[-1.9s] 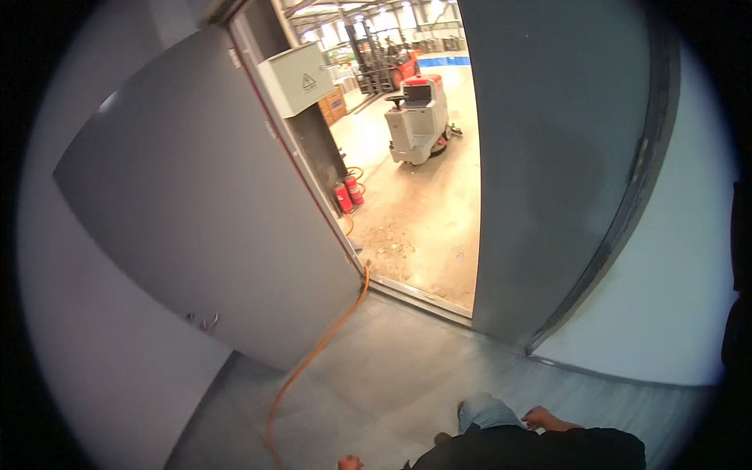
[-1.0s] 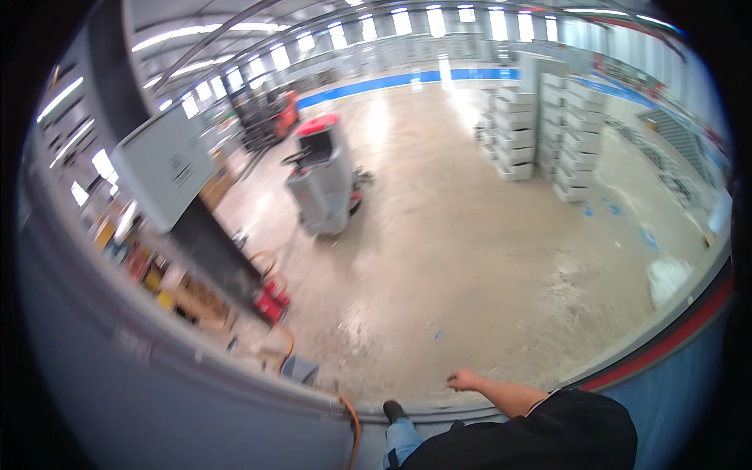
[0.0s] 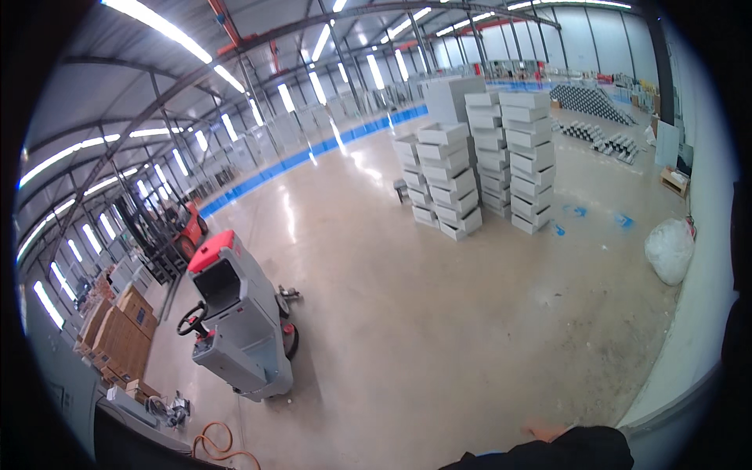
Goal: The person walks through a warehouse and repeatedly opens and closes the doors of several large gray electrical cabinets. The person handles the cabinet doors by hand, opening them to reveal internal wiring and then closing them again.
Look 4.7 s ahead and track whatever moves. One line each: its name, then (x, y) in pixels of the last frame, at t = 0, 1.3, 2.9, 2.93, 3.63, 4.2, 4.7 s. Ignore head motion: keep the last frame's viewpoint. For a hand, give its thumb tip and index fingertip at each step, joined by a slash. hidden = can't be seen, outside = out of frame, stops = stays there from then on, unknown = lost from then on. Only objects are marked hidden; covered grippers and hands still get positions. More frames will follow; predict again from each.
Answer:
left hand: outside (344, 286)/(345, 292) (325, 198)/(325, 200) (323, 196)/(323, 199) (331, 176)/(331, 179) (330, 168)/(330, 171) (329, 159)/(329, 160)
right hand: (524, 431)/(524, 431) (396, 221)/(399, 224) (366, 188)/(367, 189) (367, 189)/(369, 191) (359, 162)/(360, 164) stops

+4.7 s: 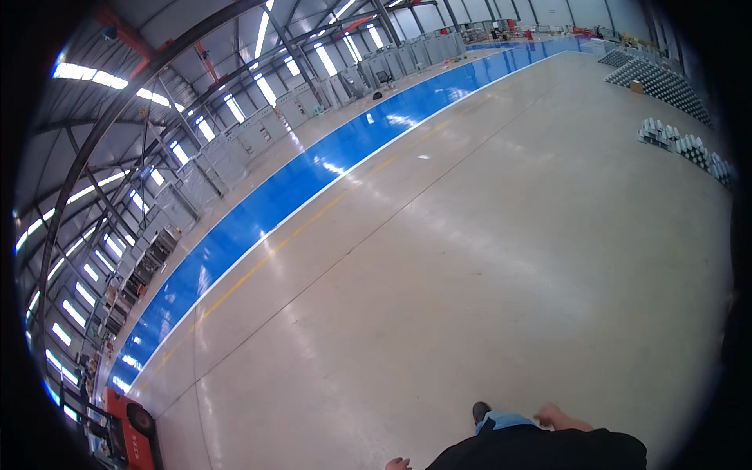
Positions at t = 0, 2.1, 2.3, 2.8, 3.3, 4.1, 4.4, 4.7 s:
left hand: outside (320, 205)/(319, 208) (324, 183)/(323, 186) (337, 175)/(337, 178) (328, 162)/(327, 164) (332, 149)/(333, 151) (328, 146)/(327, 147) (323, 134)/(322, 137)
right hand: (535, 424)/(539, 424) (388, 191)/(391, 194) (385, 183)/(387, 184) (368, 142)/(369, 143) (369, 150)/(371, 151) (346, 125)/(348, 126) (356, 130)/(357, 131) (355, 129)/(356, 129)

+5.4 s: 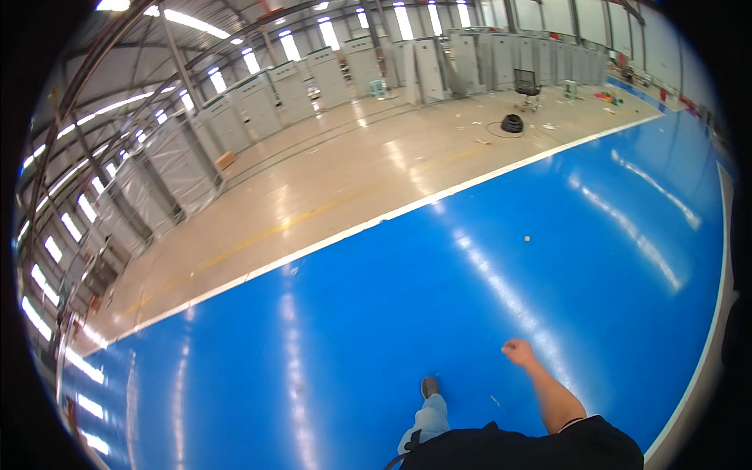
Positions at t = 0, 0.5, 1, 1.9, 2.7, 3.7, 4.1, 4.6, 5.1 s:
gray cabinet door with display: (429, 70) (429, 70) (429, 70) (429, 70) (429, 70) (429, 70) (429, 70) (429, 70) (437, 51)
left hand: (402, 469)/outside (358, 293)/(353, 293) (413, 252)/(411, 259) (445, 67)/(445, 62) (442, 69)/(442, 67) (437, 89)/(435, 92) (438, 68)/(436, 69) (451, 57)/(449, 57) (438, 53)/(437, 54)
right hand: (503, 353)/(507, 350) (522, 362)/(524, 367) (493, 195)/(497, 199) (490, 178)/(494, 181) (483, 129)/(486, 131) (471, 87)/(471, 89) (477, 94)/(477, 95) (476, 88)/(476, 89) (484, 83)/(484, 84)

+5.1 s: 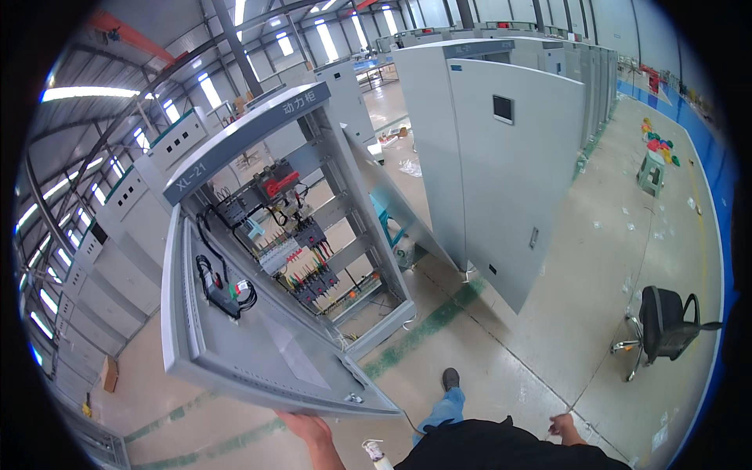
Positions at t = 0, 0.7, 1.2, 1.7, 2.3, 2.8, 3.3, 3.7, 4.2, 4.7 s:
gray cabinet door with display: (268, 331) (302, 258) (290, 240) (285, 247) (298, 229) hidden hidden hidden hidden hidden
gray cabinet door with display: (513, 176) (513, 176) (513, 176) (513, 176) (526, 148) (521, 136) (510, 111) (497, 101) (488, 86) (488, 81)
left hand: (278, 400)/(277, 384) (394, 277)/(395, 286) (375, 241)/(378, 250) (384, 256)/(380, 260) (381, 260)/(376, 267) (383, 259)/(377, 262) (388, 255)/(386, 259) (400, 250)/(398, 254) (430, 207)/(427, 213) (437, 206)/(433, 215)
right hand: (549, 416)/(550, 421) (526, 337)/(527, 340) (546, 343)/(548, 342) (546, 307)/(547, 311) (544, 250)/(546, 257) (554, 221)/(560, 229) (550, 181)/(559, 181) (530, 156)/(539, 149) (513, 147)/(520, 137) (513, 149)/(520, 151)

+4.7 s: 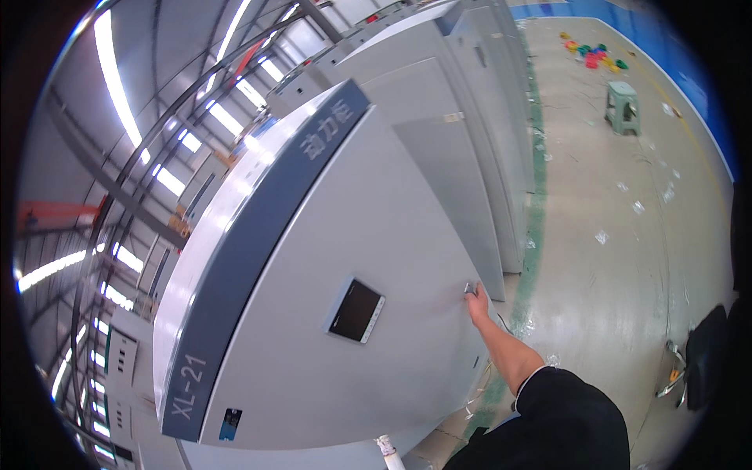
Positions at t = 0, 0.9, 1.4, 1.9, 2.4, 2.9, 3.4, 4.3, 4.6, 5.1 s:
gray cabinet door with display: (358, 320) (321, 389) (321, 389) hidden hidden hidden hidden hidden hidden hidden
gray cabinet panel with two white latches: hidden hidden hidden outside outside outside outside outside outside (217, 466)
left hand: (392, 454)/(394, 455) outside outside outside unknown
right hand: (467, 293)/(477, 280) (496, 373)/(498, 373) (455, 426)/(459, 424) outside outside outside outside outside outside outside

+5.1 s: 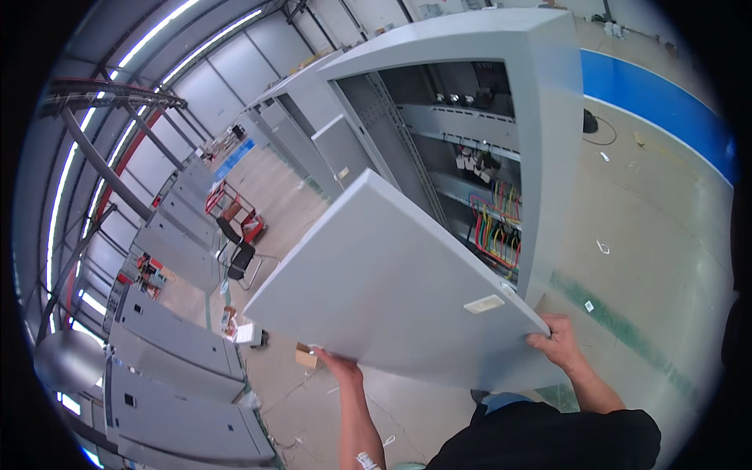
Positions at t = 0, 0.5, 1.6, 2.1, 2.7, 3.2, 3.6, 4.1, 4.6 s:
gray cabinet panel with two white latches: (394, 300) (416, 242) (422, 207) (423, 204) (429, 199) (446, 170) (447, 172) (447, 165) (444, 161)
left hand: (311, 345)/(324, 328) (295, 224)/(314, 220) (320, 176)/(336, 189) (331, 182)/(344, 194) (342, 184)/(359, 172) (373, 163)/(372, 161) (391, 164)/(384, 151) stops
right hand: (531, 339)/(535, 330) (613, 318)/(614, 295) (535, 311)/(565, 289) (530, 300)/(558, 284) (533, 306)/(556, 290) (539, 268)/(548, 273) (536, 230)/(554, 227) (517, 209)/(537, 205) (525, 201)/(545, 203)

